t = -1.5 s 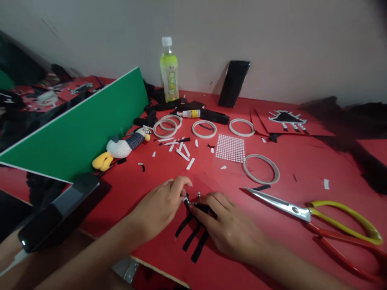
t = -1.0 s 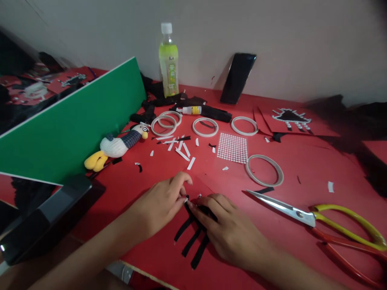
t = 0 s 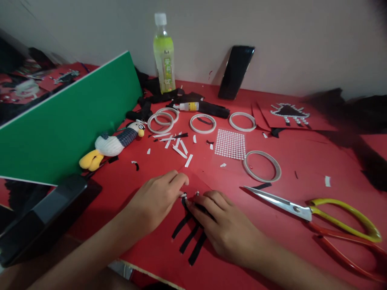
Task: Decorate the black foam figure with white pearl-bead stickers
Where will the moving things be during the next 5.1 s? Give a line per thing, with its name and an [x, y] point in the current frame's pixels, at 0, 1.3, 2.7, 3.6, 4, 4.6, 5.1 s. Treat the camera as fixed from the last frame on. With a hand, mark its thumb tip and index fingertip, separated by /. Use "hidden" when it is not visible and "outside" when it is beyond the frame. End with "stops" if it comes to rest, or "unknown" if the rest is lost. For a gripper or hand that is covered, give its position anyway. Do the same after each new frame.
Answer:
strip of white pearl beads: [184, 196] [195, 209] stops
left hand: [179, 189]/[184, 189] [186, 188]/[180, 181] [235, 156]/[237, 157] [241, 151]/[238, 153] [238, 155]/[241, 155] [235, 148]/[236, 151] [220, 127]/[221, 133]
right hand: [203, 218]/[186, 203] [239, 186]/[228, 172] [247, 164]/[244, 153] [249, 164]/[245, 150] [247, 165]/[244, 150] [250, 165]/[250, 145] [239, 173]/[233, 155]

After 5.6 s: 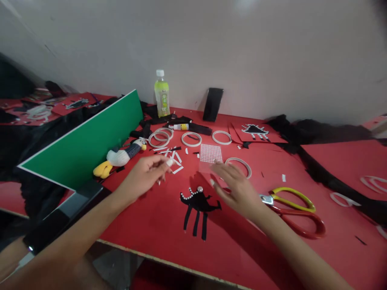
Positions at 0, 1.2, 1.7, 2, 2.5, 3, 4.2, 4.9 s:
black foam figure on red paper: [199, 202] [183, 216] stops
strip of white pearl beads: [165, 160] [185, 188] [186, 191] [185, 192] [185, 193] [184, 193] [180, 195] [179, 200]
left hand: [173, 164]/[174, 166] [177, 191]/[188, 182] [180, 191]/[187, 189] [179, 190]/[185, 190] [181, 195]/[185, 193] [180, 194]/[184, 193] [173, 197]/[177, 196] [173, 199]/[178, 199]
right hand: [214, 182]/[206, 167] [190, 184]/[188, 178] [193, 183]/[189, 178] [199, 184]/[192, 180] [199, 187]/[190, 185] [198, 194]/[185, 193] [190, 200]/[182, 195] [189, 200]/[182, 196]

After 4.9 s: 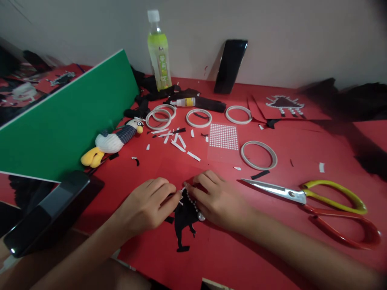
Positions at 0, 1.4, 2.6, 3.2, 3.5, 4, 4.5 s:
strip of white pearl beads: [181, 196] [177, 202] [180, 199] [179, 200] [179, 200] [180, 200] [178, 186]
left hand: [173, 196]/[179, 195] [172, 197]/[180, 200] [174, 205]/[178, 205] [174, 208]/[174, 211] [172, 211]/[173, 215] [182, 230]/[182, 217] [175, 220]/[188, 195]
right hand: [194, 195]/[186, 189] [194, 194]/[187, 190] [195, 194]/[189, 192] [194, 194]/[188, 192] [194, 195]/[189, 191] [195, 194]/[187, 190] [214, 176]/[202, 160]

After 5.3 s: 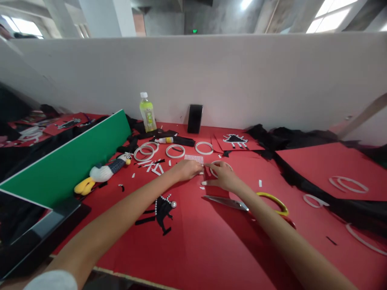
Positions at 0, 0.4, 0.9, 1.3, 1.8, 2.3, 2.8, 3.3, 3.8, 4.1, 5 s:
clear sheet of pearl stickers: [194, 160] [195, 160] [195, 164] [190, 165] [191, 165] [190, 168] [188, 170] [187, 163] stops
strip of white pearl beads: hidden hidden hidden hidden hidden [192, 168] [191, 164] [168, 155] [154, 178] [157, 213] [161, 210]
left hand: [202, 171]/[201, 174] [200, 171]/[201, 175] [201, 178]/[205, 165] [196, 177]/[199, 171] [197, 169]/[197, 173] [196, 170]/[198, 170] [192, 162]/[189, 170] [172, 143]/[174, 148] [165, 181]/[162, 179] [161, 212]/[159, 212] [162, 213]/[167, 207]
right hand: [204, 181]/[205, 164] [202, 183]/[203, 167] [202, 183]/[205, 162] [201, 178]/[202, 172] [193, 173]/[201, 170] [194, 173]/[197, 174] [196, 175]/[195, 171] [196, 174]/[197, 172] [192, 181]/[188, 175] [172, 225]/[166, 197] [170, 224]/[166, 199]

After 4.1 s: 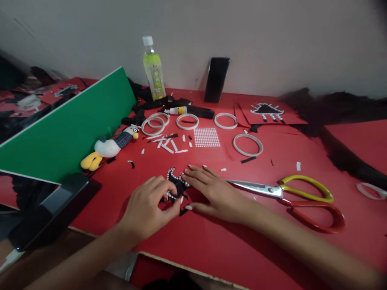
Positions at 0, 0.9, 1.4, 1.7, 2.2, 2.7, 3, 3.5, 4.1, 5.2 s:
black foam figure on red paper: [177, 188] [177, 188] [177, 188] [177, 188] [177, 188] [182, 181] [183, 181] [183, 181] [183, 181] [184, 189]
strip of white pearl beads: [172, 196] [177, 193] [176, 194] [177, 192] [181, 191] [187, 192] [186, 192] [188, 191] [190, 190] [175, 189]
left hand: [176, 195]/[174, 195] [178, 196]/[184, 191] [176, 197]/[182, 190] [175, 194]/[182, 190] [177, 190]/[182, 188] [181, 189]/[186, 188] [183, 186]/[184, 189] [186, 188]/[186, 194] [184, 190]/[188, 190] [189, 174]/[194, 174]
right hand: [189, 208]/[181, 178] [186, 208]/[181, 180] [186, 207]/[180, 180] [186, 207]/[181, 180] [186, 206]/[181, 180] [184, 203]/[186, 174] [184, 202]/[187, 175] [201, 191]/[192, 175] [197, 194]/[193, 193] [198, 201]/[192, 177]

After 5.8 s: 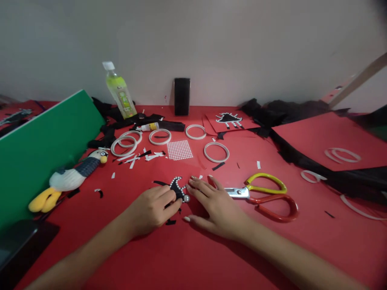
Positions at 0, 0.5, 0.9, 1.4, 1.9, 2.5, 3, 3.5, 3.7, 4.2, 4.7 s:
strip of white pearl beads: hidden hidden hidden hidden [179, 204] [173, 198] [169, 197] [175, 201] [176, 200] [176, 205] [177, 205]
left hand: [177, 205]/[182, 202] [179, 211]/[176, 211] [180, 207]/[176, 208] [178, 203]/[178, 203] [169, 202]/[174, 205] [170, 198]/[176, 201] [170, 199]/[173, 201] [167, 201]/[171, 204] [167, 204]/[174, 203] [170, 204]/[172, 207] [171, 208]/[171, 210]
right hand: [187, 217]/[185, 189] [188, 217]/[185, 189] [190, 210]/[184, 197] [183, 214]/[183, 205] [183, 216]/[184, 209] [187, 222]/[179, 205] [187, 223]/[179, 208] [187, 221]/[179, 208] [186, 221]/[178, 207] [186, 218]/[180, 208] [186, 221]/[182, 207]

